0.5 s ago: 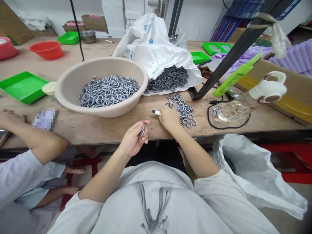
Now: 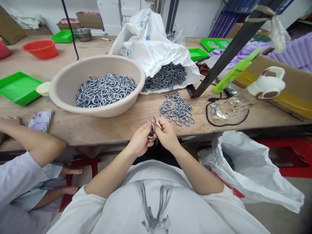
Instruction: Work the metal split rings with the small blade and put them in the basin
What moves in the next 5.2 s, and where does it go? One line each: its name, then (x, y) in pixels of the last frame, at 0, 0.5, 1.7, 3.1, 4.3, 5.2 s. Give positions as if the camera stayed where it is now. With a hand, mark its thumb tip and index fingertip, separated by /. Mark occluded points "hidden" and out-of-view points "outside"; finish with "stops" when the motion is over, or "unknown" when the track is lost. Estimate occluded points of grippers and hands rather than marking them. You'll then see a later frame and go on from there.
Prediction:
small blade with white handle: (157, 122) (157, 121) (166, 117) (157, 132) (164, 117) (155, 127)
handful of metal split rings: (152, 131) (149, 130) (142, 129) (152, 132) hidden (149, 126)
metal split ring: hidden hidden (156, 122) (154, 128) hidden hidden
left hand: (154, 120)/(154, 128) (149, 120)/(149, 133) (147, 119)/(145, 127) (156, 122)/(153, 133) (156, 121)/(155, 127) (151, 119)/(149, 127)
right hand: (152, 122)/(151, 126) (154, 124)/(152, 128) (160, 117)/(159, 121) (154, 135)/(162, 140) (156, 116)/(158, 120) (156, 128)/(158, 133)

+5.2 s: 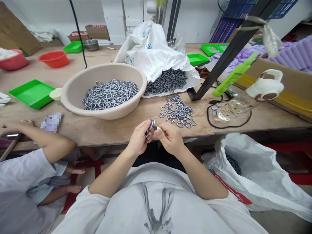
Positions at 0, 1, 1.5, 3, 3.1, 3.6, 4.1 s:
small blade with white handle: (156, 128) (156, 128) (162, 120) (161, 120) (160, 124) (158, 121) (147, 121)
handful of metal split rings: (150, 127) (151, 130) (154, 131) (160, 140) (156, 134) (150, 134) (141, 133)
left hand: (153, 120)/(150, 128) (153, 123)/(150, 133) (157, 127)/(154, 136) (157, 132)/(153, 141) (156, 131)/(153, 141) (148, 129)/(148, 138) (135, 131)/(146, 133)
right hand: (157, 129)/(159, 134) (156, 129)/(163, 137) (161, 123)/(159, 126) (161, 123)/(161, 132) (161, 125)/(159, 129) (152, 126)/(150, 128) (141, 127)/(142, 127)

